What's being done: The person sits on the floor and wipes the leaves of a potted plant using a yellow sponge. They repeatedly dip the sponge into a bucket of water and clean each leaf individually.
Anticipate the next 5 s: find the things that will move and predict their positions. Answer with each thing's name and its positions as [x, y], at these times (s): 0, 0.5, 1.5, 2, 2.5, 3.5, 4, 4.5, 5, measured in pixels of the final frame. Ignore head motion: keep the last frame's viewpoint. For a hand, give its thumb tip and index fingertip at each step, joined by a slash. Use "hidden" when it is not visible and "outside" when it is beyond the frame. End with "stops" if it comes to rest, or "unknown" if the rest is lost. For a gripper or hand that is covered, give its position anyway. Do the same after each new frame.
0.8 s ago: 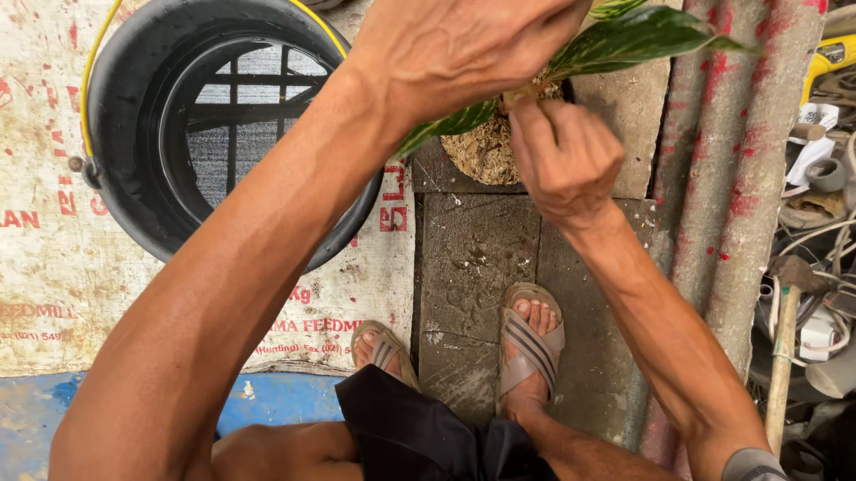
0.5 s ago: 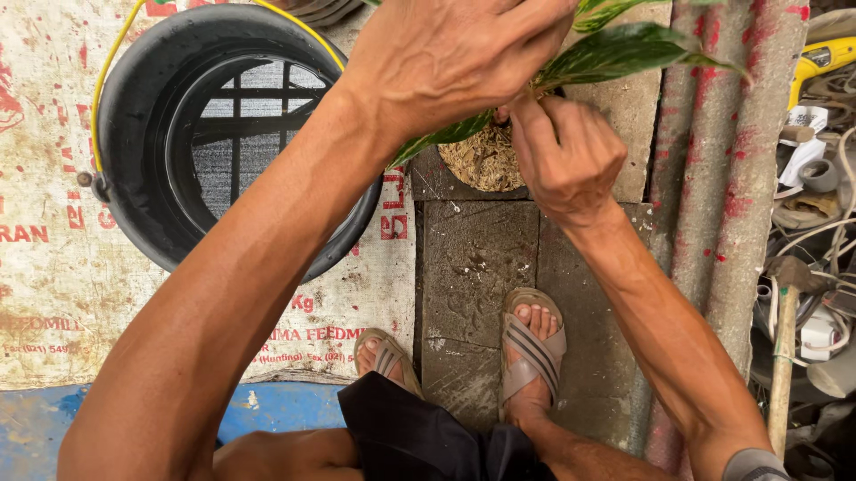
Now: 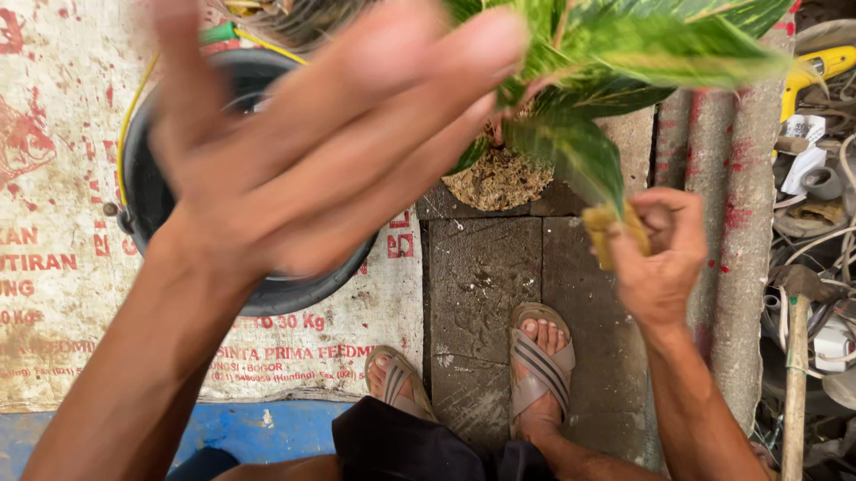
yellow sponge: [613, 234] [605, 248] [523, 275] [476, 290] [525, 229] outside outside hidden hidden
potted plant with variegated leaves: [515, 114] [515, 114] [543, 140] [494, 112] [494, 112] [532, 98] [536, 107] [538, 110] [529, 107]
left hand: [324, 131]/[359, 63] [334, 154]/[342, 126] [497, 179]/[520, 103] [438, 109]/[401, 2] [102, 46]/[97, 9] [531, 131]/[536, 100] [537, 149]/[544, 106] [534, 146]/[544, 104] [516, 141]/[523, 115]
right hand: [621, 219]/[637, 198] [593, 201]/[593, 196] [609, 205]/[619, 179] [468, 309]/[435, 271] [328, 189]/[313, 177] outside outside outside [659, 8]/outside

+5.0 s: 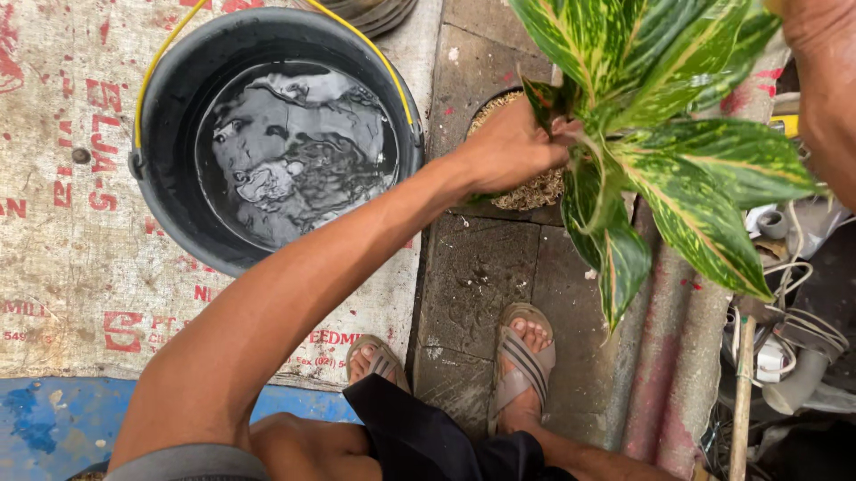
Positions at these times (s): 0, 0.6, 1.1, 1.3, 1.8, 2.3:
yellow sponge: hidden [279, 182] [274, 155] stops
potted plant with variegated leaves: [582, 134] [631, 101] [605, 130] [607, 124] [607, 124] [609, 104]
left hand: [560, 163]/[565, 138] [567, 186]/[560, 102] [544, 136]/[526, 49] [519, 102]/[507, 38] [507, 143]/[494, 67] [567, 143]/[572, 103]
right hand: [778, 78]/[775, 53] [300, 186]/[136, 8] [752, 245]/[745, 239] [586, 242]/[575, 221] [569, 194]/[550, 193] [603, 116]/[585, 109]

